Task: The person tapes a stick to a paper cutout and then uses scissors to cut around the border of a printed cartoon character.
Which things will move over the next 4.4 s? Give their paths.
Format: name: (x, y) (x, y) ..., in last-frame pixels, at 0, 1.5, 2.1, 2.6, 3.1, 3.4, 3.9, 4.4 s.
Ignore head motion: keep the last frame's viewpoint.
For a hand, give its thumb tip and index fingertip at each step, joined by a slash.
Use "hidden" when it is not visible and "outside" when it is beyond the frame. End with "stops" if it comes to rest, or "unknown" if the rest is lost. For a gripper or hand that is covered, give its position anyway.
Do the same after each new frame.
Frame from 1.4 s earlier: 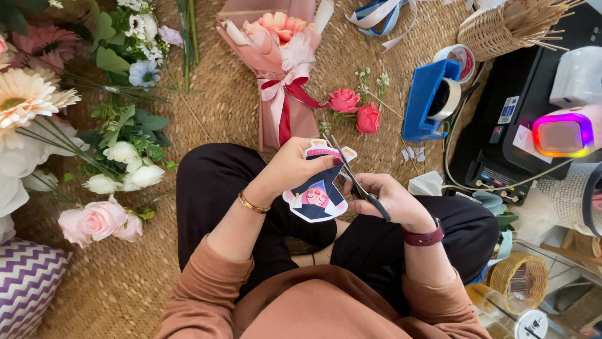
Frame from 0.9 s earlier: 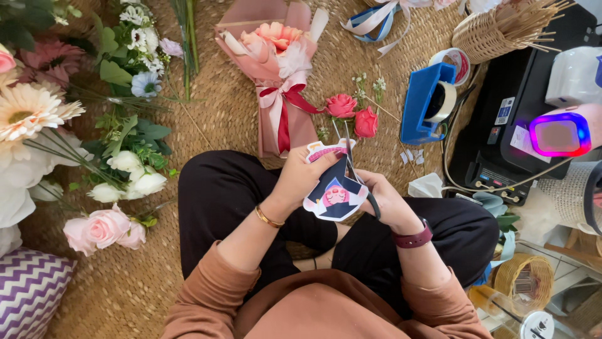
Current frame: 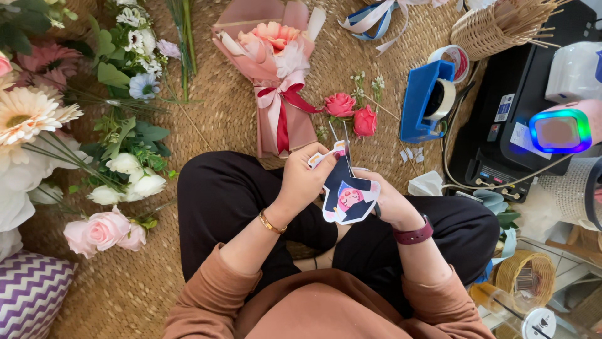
printed cartoon character paper cutout: (344, 186) (350, 183) (351, 183) (349, 186) (353, 186) (354, 187) (353, 186) (360, 184)
right hand: (345, 206)/(335, 184) (345, 197)/(337, 180) (345, 195)/(340, 181) (346, 199)/(341, 185) (356, 202)/(356, 191) (353, 203)/(352, 190) (356, 206)/(357, 196) (348, 205)/(358, 204)

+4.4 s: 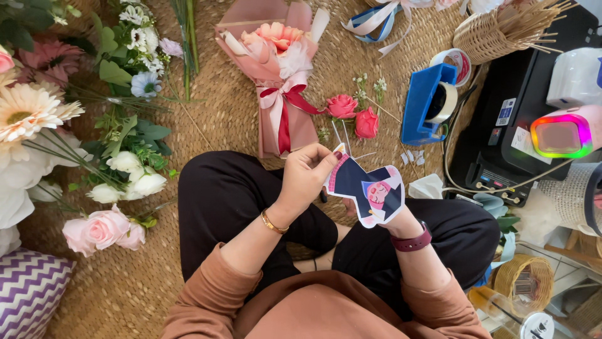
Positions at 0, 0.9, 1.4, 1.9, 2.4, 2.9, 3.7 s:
printed cartoon character paper cutout: (362, 186) (370, 180) (371, 180) (370, 180) (357, 187) (350, 214) (351, 167)
black-handled scissors: (345, 150) (345, 147) (346, 148) (346, 148) (421, 141) (394, 149) (432, 150)
left hand: (336, 155)/(337, 163) (339, 156)/(338, 164) (339, 157)/(337, 164) (338, 156)/(337, 163) (340, 159)/(340, 159) (353, 182)/(352, 183) (372, 213)/(377, 181)
right hand: (350, 207)/(360, 206) (345, 203)/(348, 204) (342, 206)/(347, 208) (344, 201)/(354, 211) (384, 162)/(392, 141) (365, 176)/(376, 150) (392, 155)/(412, 142)

